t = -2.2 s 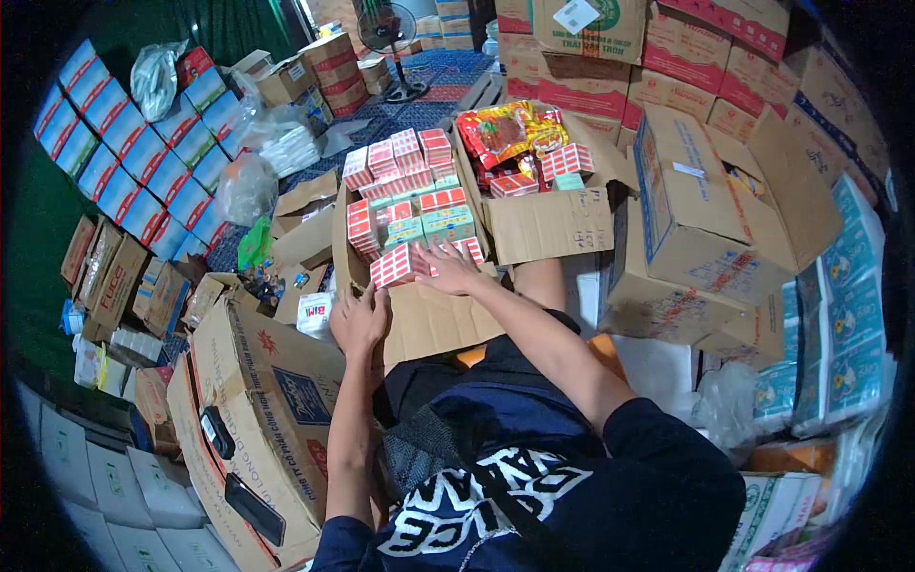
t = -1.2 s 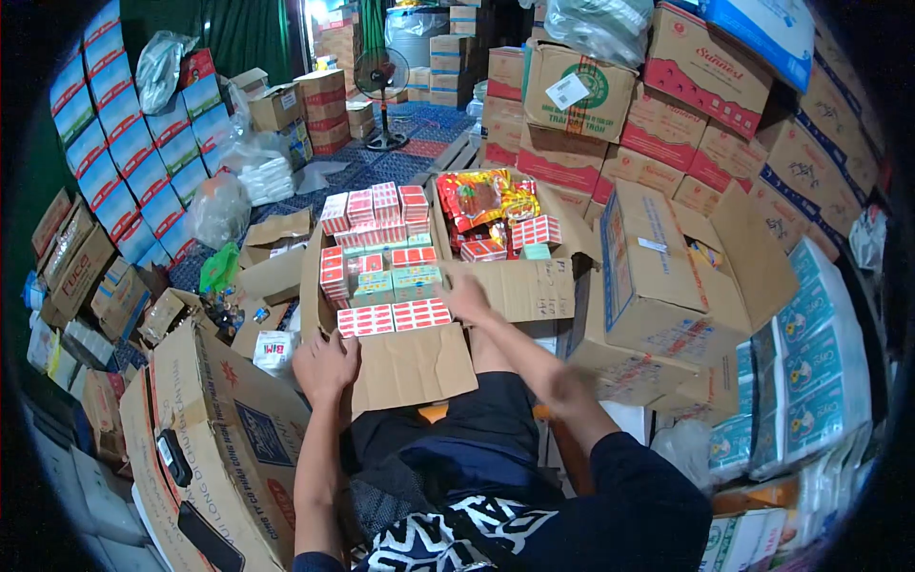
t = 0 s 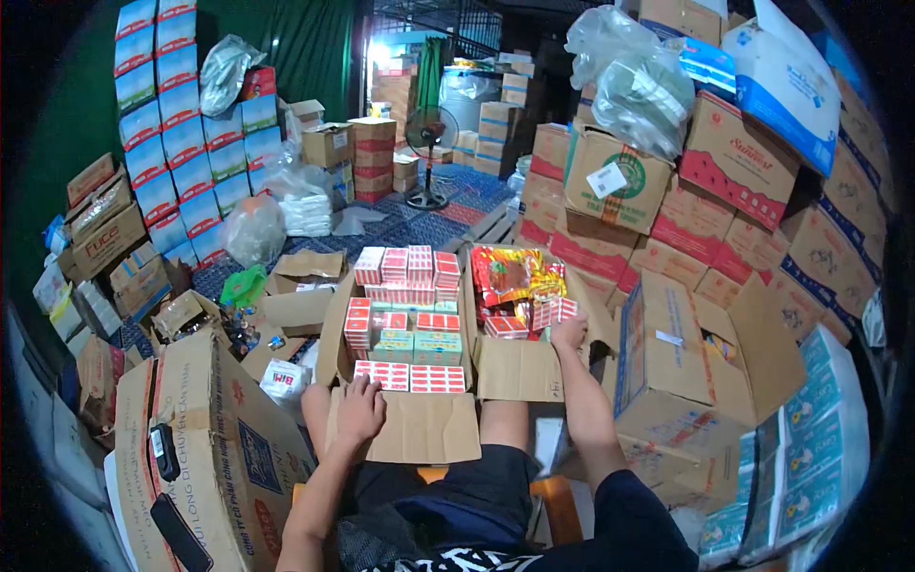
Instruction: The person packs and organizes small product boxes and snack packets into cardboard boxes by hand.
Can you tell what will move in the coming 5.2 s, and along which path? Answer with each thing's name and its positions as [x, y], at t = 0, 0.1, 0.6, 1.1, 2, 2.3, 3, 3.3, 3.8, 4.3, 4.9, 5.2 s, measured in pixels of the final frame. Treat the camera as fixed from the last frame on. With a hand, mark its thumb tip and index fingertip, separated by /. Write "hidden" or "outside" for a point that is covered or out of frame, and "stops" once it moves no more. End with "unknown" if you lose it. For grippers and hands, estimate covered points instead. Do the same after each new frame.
red-and-white pack of small boxes: [555, 310] [555, 310] [519, 332] [496, 345] [444, 371] stops
mint-green pack of small boxes: [559, 339] [559, 339] [559, 339] [559, 339] [559, 339] [559, 339] [559, 339] [559, 339] [552, 340] [508, 311] [370, 363] [367, 359]
left hand: [381, 396]/[378, 384] [382, 396]/[378, 384] [381, 395]/[376, 382] [338, 376]/[332, 366] [418, 417]/[415, 390] [418, 417]/[415, 394] [416, 417]/[412, 394] [415, 416]/[412, 395] [416, 415]/[413, 394] [414, 404]/[409, 383] [370, 380]/[335, 348] [362, 379]/[329, 349]
right hand: [556, 318]/[583, 313] [557, 319]/[585, 315] [520, 355]/[554, 346] [518, 358]/[537, 350] [467, 385]/[475, 373] [505, 350]/[513, 345] [503, 357]/[524, 358] [516, 365]/[533, 365] [545, 344]/[568, 329] [526, 312]/[548, 301] [414, 380]/[424, 351] [522, 341]/[531, 329]

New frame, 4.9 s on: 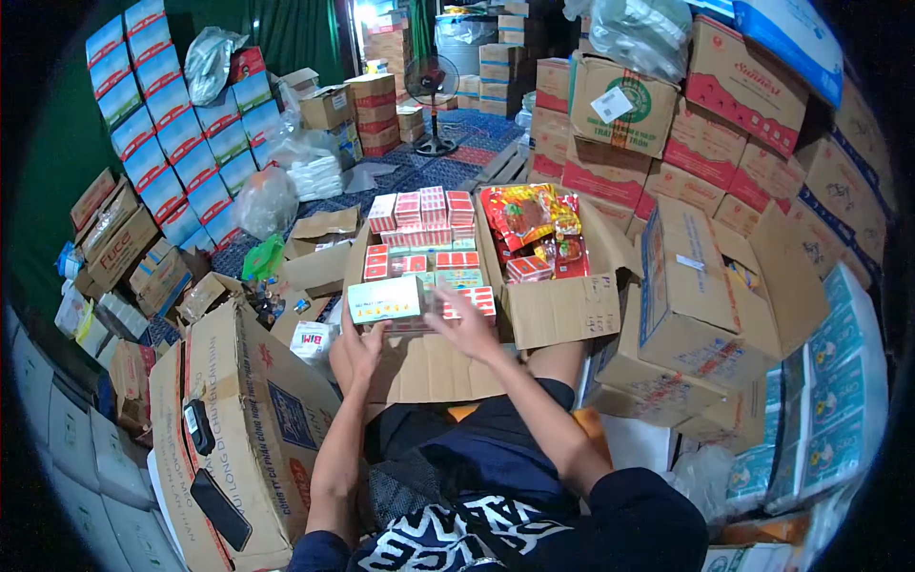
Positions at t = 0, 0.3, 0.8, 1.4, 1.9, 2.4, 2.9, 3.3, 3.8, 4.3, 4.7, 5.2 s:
red-and-white pack of small boxes: [470, 303] [470, 303] [470, 303] [470, 303] [470, 303] [465, 306] [466, 308] [478, 302] [497, 287] [529, 281] stops
mint-green pack of small boxes: [386, 300] [384, 298] [405, 314] [408, 309] [406, 307] [405, 307] [405, 309] [416, 300] [457, 244] [522, 216] [536, 216] [536, 214]
left hand: [391, 321]/[352, 294] [384, 321]/[348, 296] [400, 331]/[375, 299] [402, 327]/[376, 302] [394, 327]/[375, 306] [392, 328]/[370, 306] [396, 331]/[378, 308] [401, 327]/[385, 300] [445, 272]/[437, 224] [528, 236]/[528, 186] [548, 236]/[547, 185] [541, 232]/[531, 181]
right hand: [434, 315]/[441, 286] [540, 268]/[548, 256] [541, 289]/[544, 281] [541, 288]/[544, 282] [538, 291]/[544, 280] [480, 319]/[496, 290] [483, 328]/[496, 295] [492, 326]/[504, 291] [501, 308]/[504, 296] [528, 296]/[525, 292] [533, 293]/[529, 291] [535, 290]/[526, 289]

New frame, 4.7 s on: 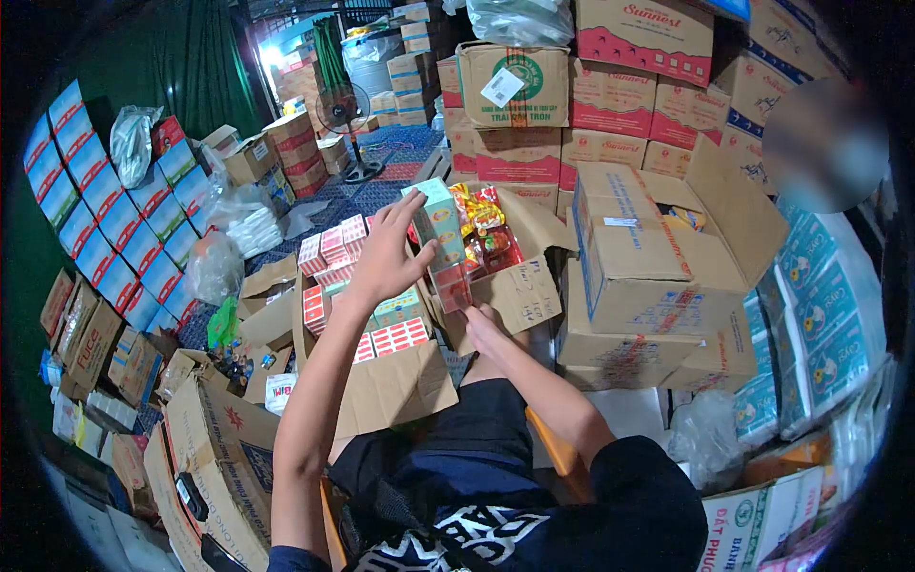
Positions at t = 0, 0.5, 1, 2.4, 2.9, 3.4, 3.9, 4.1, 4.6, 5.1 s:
red-and-white pack of small boxes: [453, 287] [454, 286] [455, 282] [462, 268] stops
mint-green pack of small boxes: [435, 225] [438, 222] [442, 216] [505, 254] stops
red-and-white pack of small boxes: [362, 349] [362, 349] [362, 349] [362, 349] [343, 351] [336, 351] [337, 351] [342, 350] [339, 336] [369, 263]
red-and-white pack of small boxes: [399, 336] [399, 336] [399, 336] [392, 337] [393, 338] [383, 339] [383, 340] [387, 340] [387, 333] [401, 315]
left hand: [435, 245]/[421, 195] [427, 243]/[407, 195] [441, 254]/[419, 199] [331, 367]/[312, 357] [333, 366]/[314, 356] [334, 364]/[313, 355] [333, 354]/[313, 354] [336, 354]/[316, 354] [340, 346]/[321, 334] [376, 289]/[359, 252]
right hand: [459, 299]/[456, 298] [461, 295]/[455, 296] [464, 296]/[459, 295] [409, 333]/[410, 320] [396, 337]/[411, 337] [399, 333]/[412, 332] [384, 345]/[400, 333] [383, 346]/[406, 323] [385, 344]/[414, 311] [397, 337]/[406, 314]

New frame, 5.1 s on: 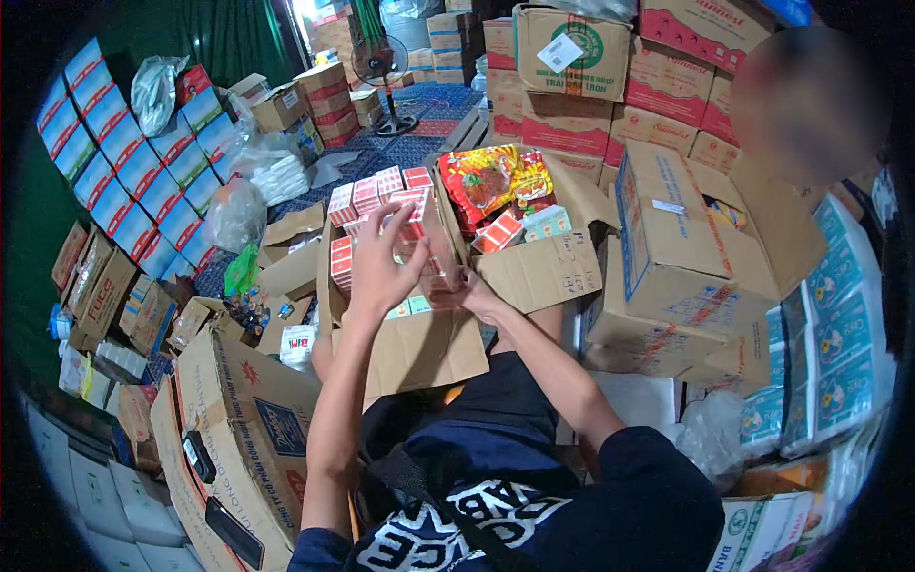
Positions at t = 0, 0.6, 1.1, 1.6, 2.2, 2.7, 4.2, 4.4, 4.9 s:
red-and-white pack of small boxes: [413, 216] [469, 193] [484, 188] [492, 179] [502, 175] [517, 172] [548, 205] stops
red-and-white pack of small boxes: [443, 275] [483, 260] [488, 255] [489, 251] [494, 249] [501, 240] [527, 227] stops
left hand: [424, 245]/[409, 204] [486, 227]/[467, 170] [481, 241]/[453, 180] [406, 332]/[385, 299] [394, 339]/[377, 313] [393, 339]/[378, 315] [366, 295]/[360, 296] [375, 303]/[365, 305] [384, 318]/[370, 312]
right hand: [434, 297]/[444, 273] [480, 274]/[492, 252] [488, 270]/[498, 252] [494, 264]/[501, 251] [499, 259]/[499, 247] [507, 253]/[502, 253] [414, 274]/[425, 267] [418, 280]/[435, 273] [420, 297]/[424, 282]

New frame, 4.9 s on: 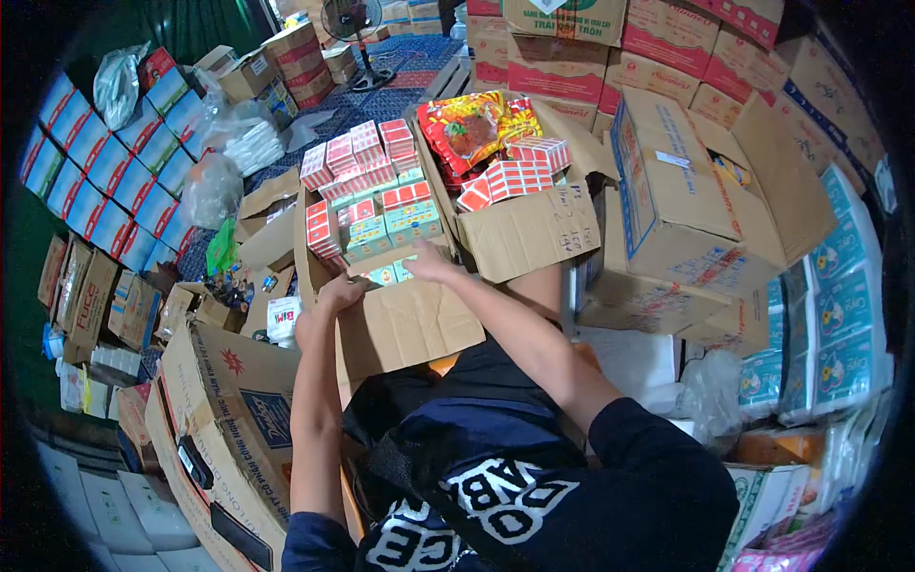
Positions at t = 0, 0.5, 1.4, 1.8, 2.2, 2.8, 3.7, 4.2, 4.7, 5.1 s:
red-and-white pack of small boxes: [476, 193] [476, 193] [476, 193] [476, 193] [476, 193] [476, 193] [473, 196] [469, 167] [335, 214] [282, 264]
red-and-white pack of small boxes: [519, 177] [508, 175] [437, 168] [401, 254] [412, 260] stops
left hand: [368, 285]/[353, 279] [362, 282]/[354, 274] [365, 292]/[364, 297] [364, 290]/[363, 296] [365, 291]/[365, 297] [366, 292]/[365, 298] [366, 293]/[364, 298] [361, 285]/[362, 279] [359, 273]/[320, 249] [315, 275]/[273, 268]
right hand: [404, 260]/[408, 244] [484, 166]/[504, 144] [417, 185]/[454, 154] [379, 267]/[405, 228] [391, 276]/[413, 237] [388, 271]/[419, 245] [462, 187]/[512, 164] [463, 162]/[503, 132] [339, 212]/[364, 168] [292, 272]/[304, 217]

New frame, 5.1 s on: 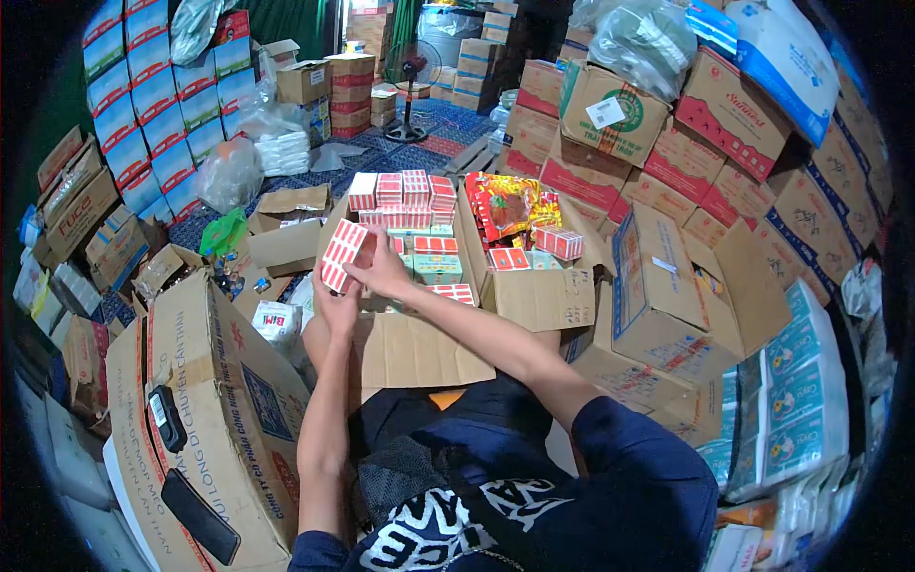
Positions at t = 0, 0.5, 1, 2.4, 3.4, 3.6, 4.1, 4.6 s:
red-and-white pack of small boxes: [346, 256] [359, 266] [386, 290] [395, 297] stops
left hand: [363, 280]/[323, 259] [363, 291]/[332, 259] [372, 309]/[372, 271] [374, 295]/[368, 287] [383, 305]/[372, 291] stops
right hand: [347, 268]/[374, 225] [389, 281]/[402, 254] [425, 299]/[432, 277] unknown

